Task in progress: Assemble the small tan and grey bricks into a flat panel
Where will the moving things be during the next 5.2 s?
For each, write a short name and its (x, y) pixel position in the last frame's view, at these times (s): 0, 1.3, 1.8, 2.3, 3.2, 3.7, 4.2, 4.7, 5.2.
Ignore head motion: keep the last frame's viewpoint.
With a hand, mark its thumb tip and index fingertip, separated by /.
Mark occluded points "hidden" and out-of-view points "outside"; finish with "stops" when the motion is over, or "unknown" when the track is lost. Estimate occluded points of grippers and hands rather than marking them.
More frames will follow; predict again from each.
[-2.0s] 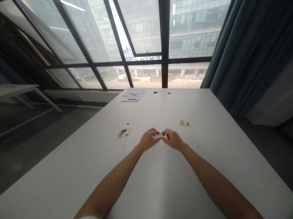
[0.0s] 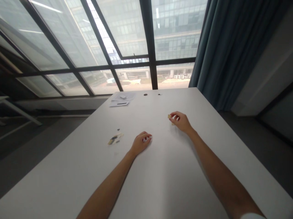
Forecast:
small tan brick: (169, 116) (184, 123) stops
right hand: (170, 118)/(170, 116) (184, 124)/(184, 122) (185, 124)/(184, 123) (184, 124)/(184, 123) (184, 124)/(184, 123) (184, 124)/(184, 124) (186, 122)/(184, 124) (178, 115)/(176, 116) (159, 135)/(161, 138)

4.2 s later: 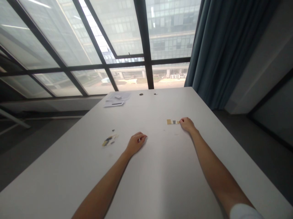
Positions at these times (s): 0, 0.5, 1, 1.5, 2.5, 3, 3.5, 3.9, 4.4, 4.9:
left hand: (145, 137)/(147, 138) (145, 137)/(147, 138) (148, 139)/(149, 140) (147, 138)/(149, 140) (148, 139)/(149, 140) (147, 138)/(149, 140) (147, 138)/(149, 140) (123, 127)/(125, 128) (108, 133)/(108, 134) (111, 137)/(111, 138)
right hand: (181, 121)/(180, 123) (173, 114)/(171, 116) (155, 135)/(157, 138) (155, 134)/(157, 138) (155, 135)/(157, 138) stops

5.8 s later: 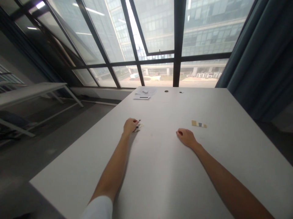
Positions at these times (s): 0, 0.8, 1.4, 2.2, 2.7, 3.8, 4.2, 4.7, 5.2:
small tan brick: (138, 122) (171, 130) (172, 130) (172, 134) (172, 134) (172, 134) (172, 134) (172, 134) (183, 121)
left hand: (138, 121)/(137, 123) (171, 131)/(170, 133) (170, 130)/(170, 130) (170, 136)/(171, 132) (170, 136)/(171, 132) (170, 136)/(171, 132) (170, 136)/(171, 132) (170, 136)/(172, 132) (169, 133)/(169, 130)
right hand: (178, 132)/(180, 136) (172, 135)/(171, 131) (173, 134)/(172, 132) (174, 136)/(172, 133) (174, 136)/(172, 133) (173, 135)/(172, 133) (173, 136)/(172, 134) (174, 136)/(172, 133) (184, 123)/(184, 121)

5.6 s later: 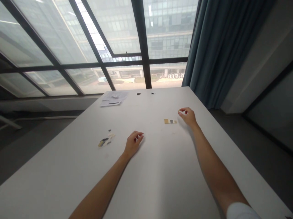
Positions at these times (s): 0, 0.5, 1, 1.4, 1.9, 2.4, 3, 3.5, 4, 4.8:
small tan brick: (179, 112) (178, 121) stops
right hand: (179, 112)/(180, 111) (179, 122)/(179, 120) (179, 122)/(178, 121) (179, 123)/(179, 121) (179, 123)/(178, 122) (178, 123)/(178, 122) (180, 122)/(178, 123) (180, 121)/(178, 122) (173, 113)/(170, 113) (151, 138)/(151, 139)

